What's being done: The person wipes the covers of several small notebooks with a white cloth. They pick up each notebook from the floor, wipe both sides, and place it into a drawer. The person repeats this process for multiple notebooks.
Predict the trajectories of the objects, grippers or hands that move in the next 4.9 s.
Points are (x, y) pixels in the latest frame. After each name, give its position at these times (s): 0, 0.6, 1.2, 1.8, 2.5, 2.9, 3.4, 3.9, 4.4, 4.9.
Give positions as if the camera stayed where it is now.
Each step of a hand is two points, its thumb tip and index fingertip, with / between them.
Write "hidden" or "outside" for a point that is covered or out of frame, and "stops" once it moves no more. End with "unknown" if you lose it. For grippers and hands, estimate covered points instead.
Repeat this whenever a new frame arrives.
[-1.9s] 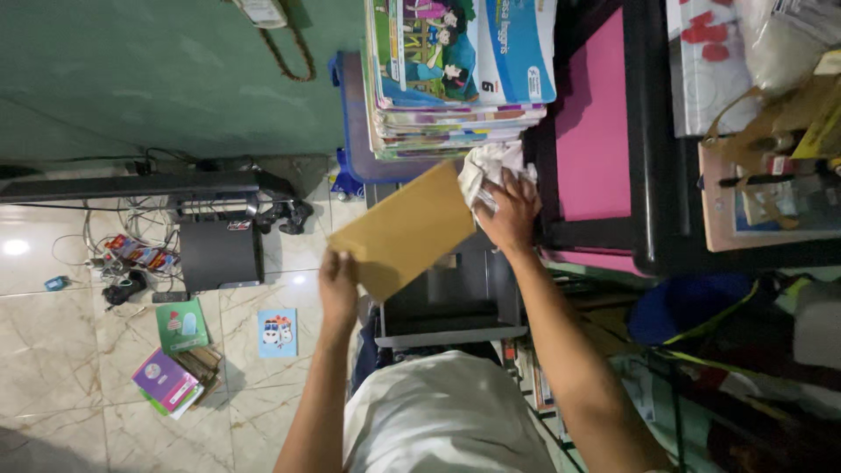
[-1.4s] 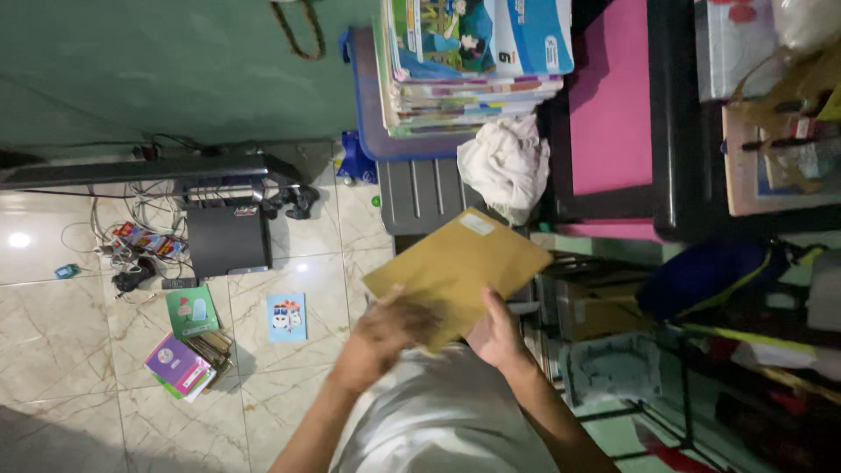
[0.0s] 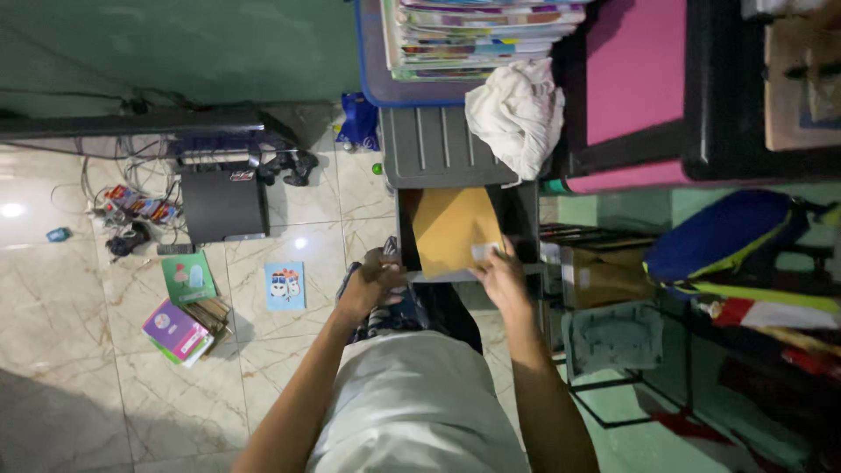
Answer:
white cloth: (516, 116) (516, 116) (500, 121) hidden hidden hidden hidden hidden hidden hidden
brown-covered notebook: (457, 231) (416, 203) (417, 197) (417, 197) hidden hidden hidden hidden hidden hidden
purple and green notebooks: (177, 332) (177, 332) (177, 332) (177, 332) (177, 332) (177, 332) (177, 332) (177, 332) (177, 332) (149, 316)
left hand: (393, 269)/(397, 262) (348, 272)/(353, 267) (351, 269)/(353, 259) (338, 338)/(342, 326) (349, 407)/(342, 368) outside outside outside (108, 366)/(97, 367) (159, 334)/(145, 335)
right hand: (492, 249)/(497, 233) (447, 205)/(449, 207) (491, 154)/(507, 121) (448, 375)/(463, 354) (426, 407)/(456, 393) outside outside outside (151, 353)/(165, 331) (172, 320)/(182, 305)

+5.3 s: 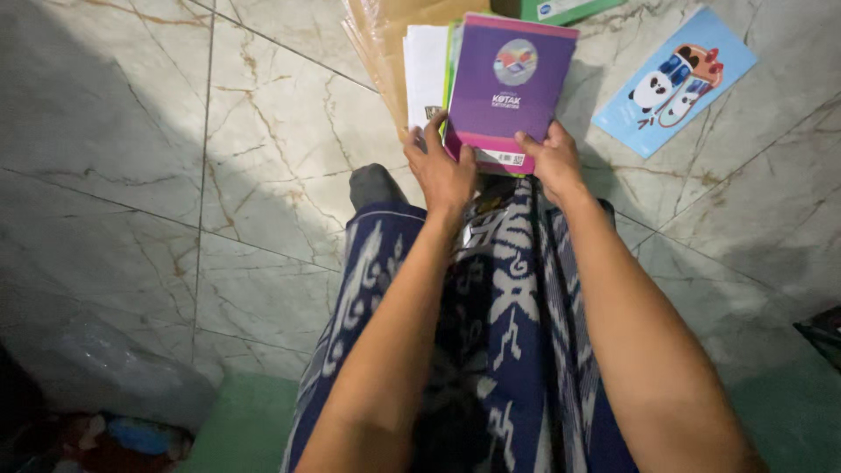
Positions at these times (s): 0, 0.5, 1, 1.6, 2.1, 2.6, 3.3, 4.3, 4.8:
stack of brown notebooks: (781, 133) (781, 133) (781, 133) (781, 133) (492, 31) (488, 41) (499, 46) outside outside
purple and green notebooks: (507, 95) (518, 93) (642, 43) (617, 41) stops
bundle of white papers: (426, 72) (432, 61) (665, 77) (699, 32) stops
left hand: (466, 150)/(432, 116) (456, 130)/(422, 110) (712, 126)/(719, 60) (358, 55)/(354, 52) (478, 81)/(423, 21) (450, 50)/(438, 52) (469, 52)/(469, 63) outside outside
right hand: (516, 132)/(520, 114) (516, 144)/(520, 121) (663, 128)/(643, 93) (518, 73)/(541, 53) (512, 63)/(520, 53) (536, 73)/(558, 36) (558, 58)/(554, 46) (590, 448)/(534, 402) outside

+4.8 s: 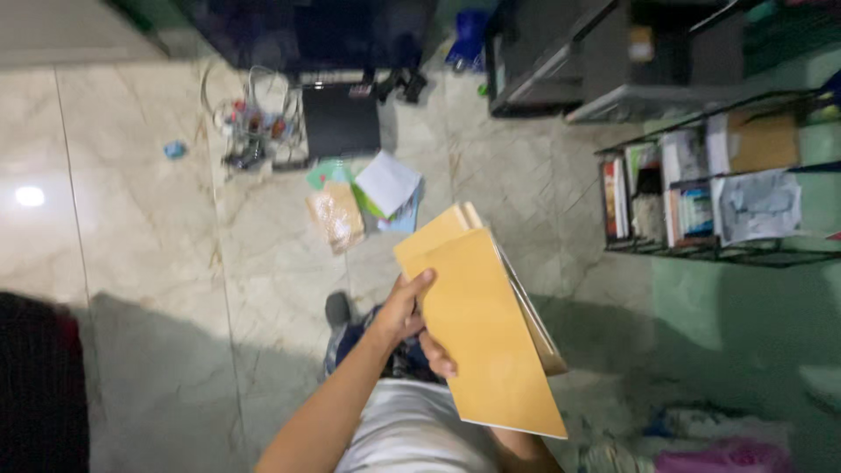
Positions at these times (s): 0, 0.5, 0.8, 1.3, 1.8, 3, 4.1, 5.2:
brown-covered notebook: (489, 335) (548, 233) (621, 196) (705, 108) outside outside outside outside
stack of brown notebooks: (480, 309) (602, 209) (724, 136) (758, 40) outside outside stops
left hand: (433, 266)/(441, 254) (490, 214)/(494, 204) (587, 168)/(578, 153) (669, 99)/(659, 91) (636, 7)/(623, 7) outside (663, 1)/outside outside
right hand: (499, 305)/(452, 315) (566, 284)/(565, 265) (662, 210)/(651, 190) (767, 81)/(745, 80) outside outside outside outside

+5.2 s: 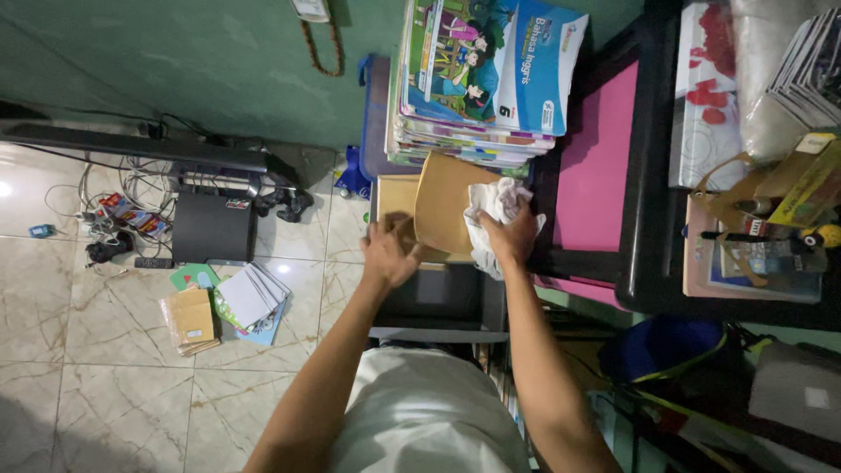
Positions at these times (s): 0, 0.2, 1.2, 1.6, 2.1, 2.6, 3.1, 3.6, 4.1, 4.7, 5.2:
white cloth: (498, 221) (500, 223) (515, 267) (448, 220) (479, 203) (462, 196) (427, 194) (416, 222) (499, 216) stops
brown-covered notebook: (460, 204) (465, 207) (435, 232) (436, 222) (436, 219) (431, 223) (439, 226) (442, 227) (437, 231) (379, 314) (453, 348)
left hand: (426, 250)/(410, 219) (422, 207)/(438, 203) (382, 244)/(379, 232) (385, 246)/(399, 243) (385, 246)/(398, 243) (382, 245)/(396, 243) (384, 247)/(398, 245) (388, 254)/(399, 257) (388, 250)/(401, 249) (296, 305)/(317, 297) (387, 324)/(389, 303)
right hand: (481, 215)/(514, 197) (483, 219)/(507, 197) (522, 259)/(536, 241) (443, 222)/(452, 193) (459, 222)/(474, 195) (440, 213)/(451, 182) (413, 221)/(416, 189) (402, 255)/(398, 224) (492, 239)/(501, 212) (489, 256)/(463, 260) (509, 368)/(504, 349)

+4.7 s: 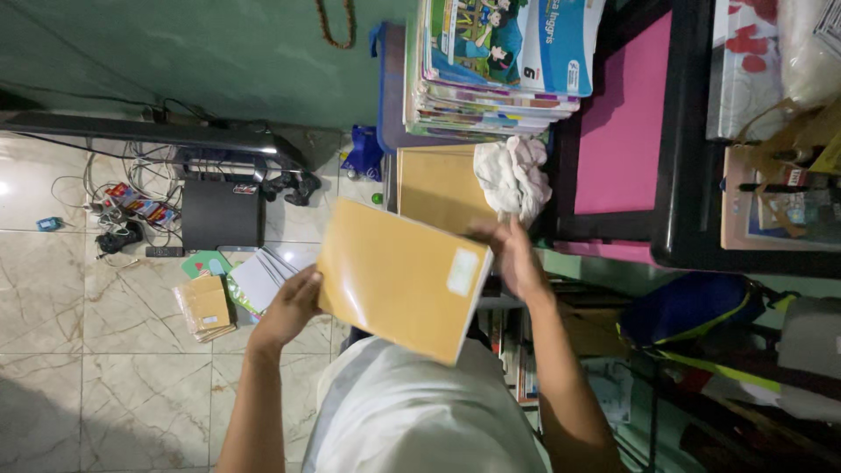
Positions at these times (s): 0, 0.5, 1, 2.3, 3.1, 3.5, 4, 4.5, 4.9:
white cloth: (513, 176) (513, 176) (513, 176) (513, 176) (551, 167) (464, 184) (492, 179) (496, 185) (432, 175)
brown-covered notebook: (401, 280) (473, 314) (500, 309) (433, 251) stops
left hand: (318, 273)/(337, 267) (406, 293)/(406, 273) (436, 326)/(434, 324) (379, 316)/(371, 289) (399, 231)/(415, 197) (403, 226)/(411, 204) (412, 233)/(412, 196) (414, 234)/(412, 198) (408, 231)/(410, 207)
right hand: (509, 220)/(482, 227) (527, 335)/(521, 317) (544, 343)/(539, 324) (451, 263)/(449, 254) (544, 183)/(558, 163) (413, 194)/(428, 164) (458, 180)/(466, 154) (460, 197)/(461, 172) (405, 202)/(402, 174)

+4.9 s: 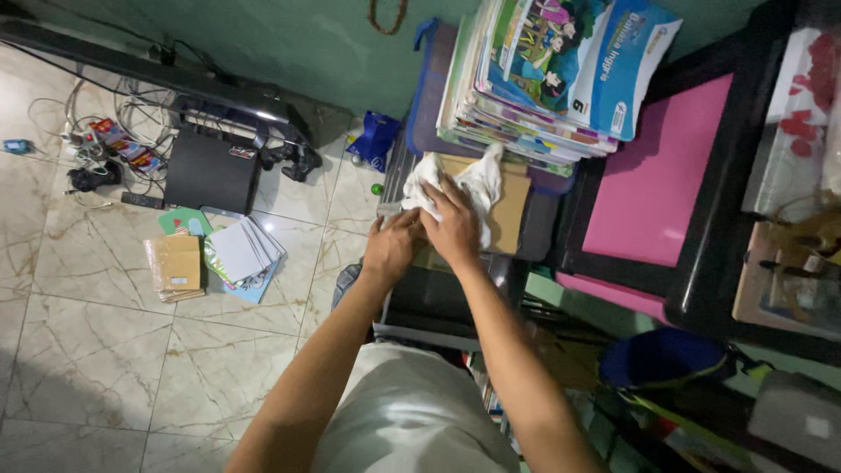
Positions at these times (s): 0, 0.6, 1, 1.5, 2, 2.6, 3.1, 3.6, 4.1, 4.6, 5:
white cloth: (453, 188) (525, 246) (516, 256) (577, 254) (442, 189) (464, 177) (514, 210) (527, 192) (528, 205) stops
small brown-covered notebook: (473, 208) (492, 202) (488, 215) (469, 198) (468, 205) (465, 202) (462, 206) (451, 211) (413, 308) (452, 305) (434, 250)
left hand: (421, 241)/(428, 217) (463, 207)/(452, 160) (461, 198)/(468, 188) (419, 207)/(435, 197) (426, 215)/(421, 198) (417, 218)/(416, 188) (429, 225)/(420, 195) (406, 216)/(401, 206) (377, 276)/(378, 267) (389, 293)/(385, 288) (377, 303)/(374, 296)
right hand: (425, 212)/(428, 184) (519, 235)/(540, 211) (521, 240)/(538, 216) (613, 259)/(614, 236) (428, 211)/(457, 177) (430, 203)/(448, 178) (509, 216)/(531, 202) (532, 199)/(550, 187) (467, 289)/(457, 276) (486, 341)/(481, 326) (457, 273)/(461, 253)

